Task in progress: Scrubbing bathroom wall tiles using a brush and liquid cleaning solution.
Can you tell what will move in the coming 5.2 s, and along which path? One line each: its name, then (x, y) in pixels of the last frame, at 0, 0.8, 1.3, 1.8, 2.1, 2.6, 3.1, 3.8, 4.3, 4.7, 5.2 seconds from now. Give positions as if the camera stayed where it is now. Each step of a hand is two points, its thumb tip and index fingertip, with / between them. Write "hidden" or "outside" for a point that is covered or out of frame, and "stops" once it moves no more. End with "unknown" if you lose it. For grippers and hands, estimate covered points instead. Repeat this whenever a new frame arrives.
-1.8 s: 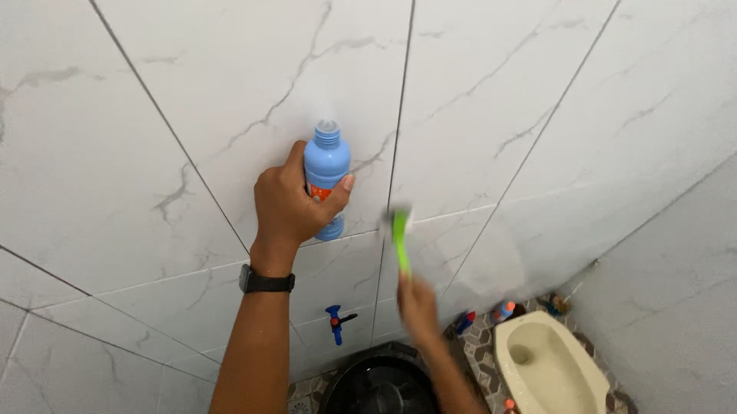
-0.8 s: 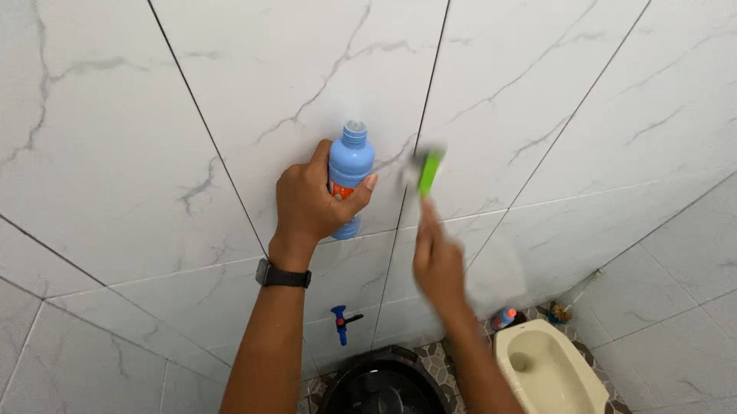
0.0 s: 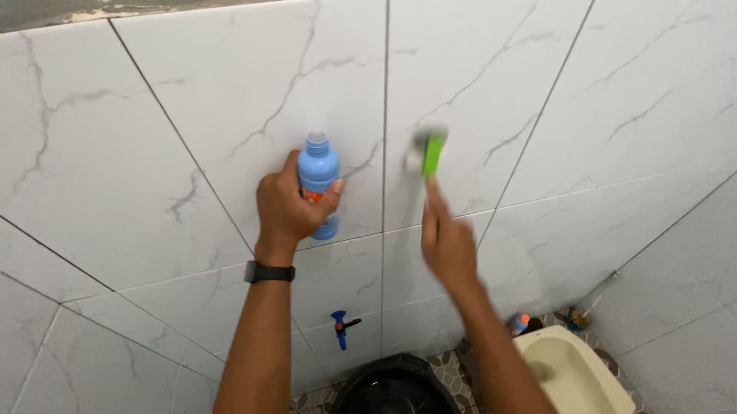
green scrub brush: (431, 164) (414, 108) (411, 200) (436, 259) (471, 112) (429, 255) (427, 235) (412, 235) (406, 120) (384, 199) (388, 255)
left hand: (343, 182)/(318, 167) (336, 167)/(309, 159) (339, 175)/(314, 156) stops
right hand: (429, 210)/(435, 178) (415, 173)/(419, 132) (413, 239)/(420, 210) (433, 291)/(439, 267) (464, 160)/(473, 126) (427, 287)/(435, 263) (426, 265)/(435, 239) (411, 271)/(419, 244) (403, 172)/(409, 134) (383, 241)/(389, 208) (388, 286)/(397, 255)

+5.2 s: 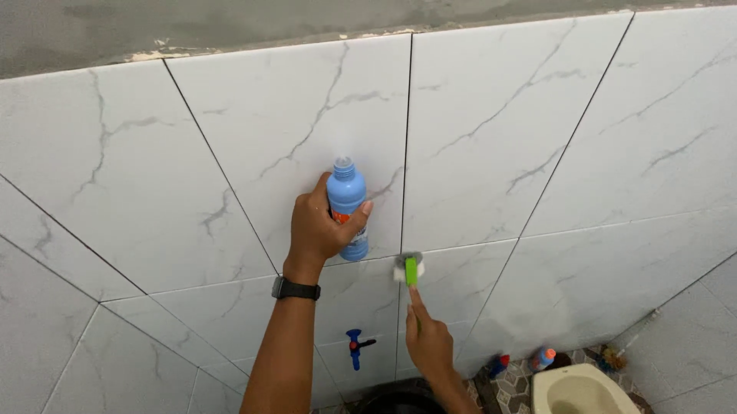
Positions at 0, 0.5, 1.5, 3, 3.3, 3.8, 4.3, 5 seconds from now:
green scrub brush: (411, 278) (422, 173) (414, 289) (471, 228) (504, 161) (531, 141) (502, 255) (495, 284)
right hand: (409, 309)/(419, 279) (418, 222)/(429, 187) (412, 321)/(419, 296) (466, 263)/(473, 240) (492, 206)/(505, 173) (516, 186)/(529, 154) (492, 282)/(501, 263) (502, 283)/(506, 264)

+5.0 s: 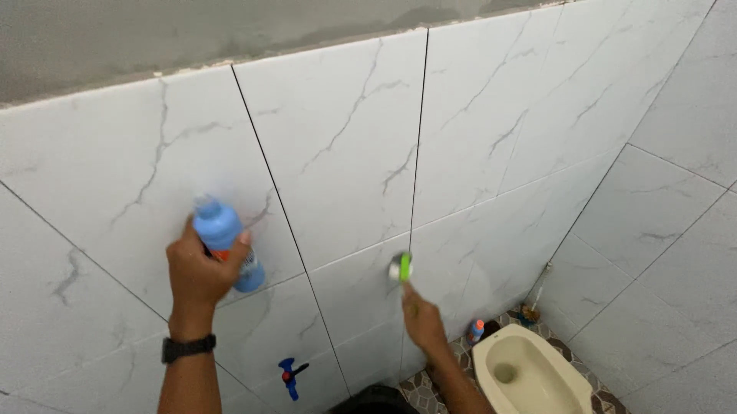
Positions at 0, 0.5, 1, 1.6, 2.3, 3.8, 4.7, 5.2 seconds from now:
light blue cleaner bottle: (225, 240) (243, 274) (236, 277) (241, 281) (236, 284) (243, 285) stops
green scrub brush: (404, 274) (347, 264) (441, 212) (425, 211) (390, 207) (421, 226) (285, 205) (316, 194)
left hand: (249, 232)/(224, 223) (263, 266)/(241, 257) (259, 268)/(244, 264) (262, 275)/(240, 260) (260, 278)/(230, 262) (267, 279)/(243, 268) (269, 284)/(247, 269) (273, 280)/(248, 265)
right hand: (408, 272)/(410, 252) (347, 287)/(352, 264) (429, 241)/(435, 227) (419, 241)/(420, 231) (390, 243)/(394, 217) (407, 253)/(411, 247) (293, 253)/(289, 216) (320, 238)/(319, 203)

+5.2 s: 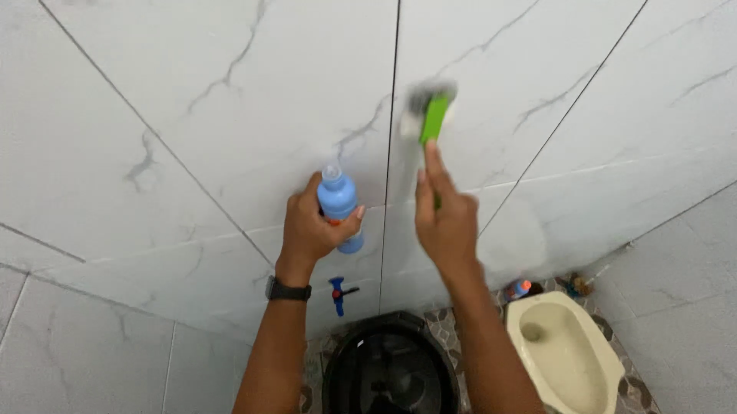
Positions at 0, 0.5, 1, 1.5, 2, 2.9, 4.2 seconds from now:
light blue cleaner bottle: (339, 206) (337, 211) (335, 211) (335, 210) (334, 209) (337, 205) (291, 69)
green scrub brush: (432, 128) (420, 219) (426, 235) (476, 136) (514, 115) (501, 198) outside
left hand: (364, 209)/(340, 188) (363, 213)/(342, 196) (359, 213)/(337, 195) (360, 212)/(338, 190) (358, 212)/(336, 191) (360, 205)/(338, 188) (343, 62)/outside
right hand: (422, 177)/(434, 139) (415, 252)/(421, 226) (421, 262)/(429, 236) (464, 183)/(476, 151) (494, 159)/(506, 129) (494, 229)/(501, 207) (560, 18)/(551, 4)

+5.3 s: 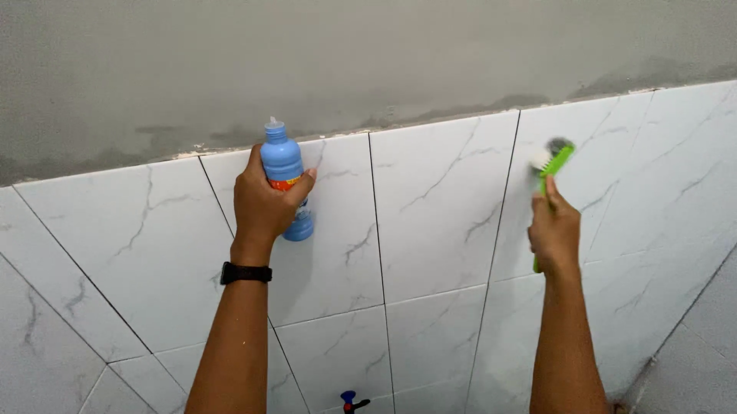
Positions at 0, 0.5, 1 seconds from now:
green scrub brush: (550, 168) (406, 228) (346, 294)
left hand: (315, 171)/(286, 161) (313, 178)/(288, 168) (315, 180)/(286, 146)
right hand: (531, 194)/(530, 183) (418, 265)/(420, 242) (385, 321)/(369, 292)

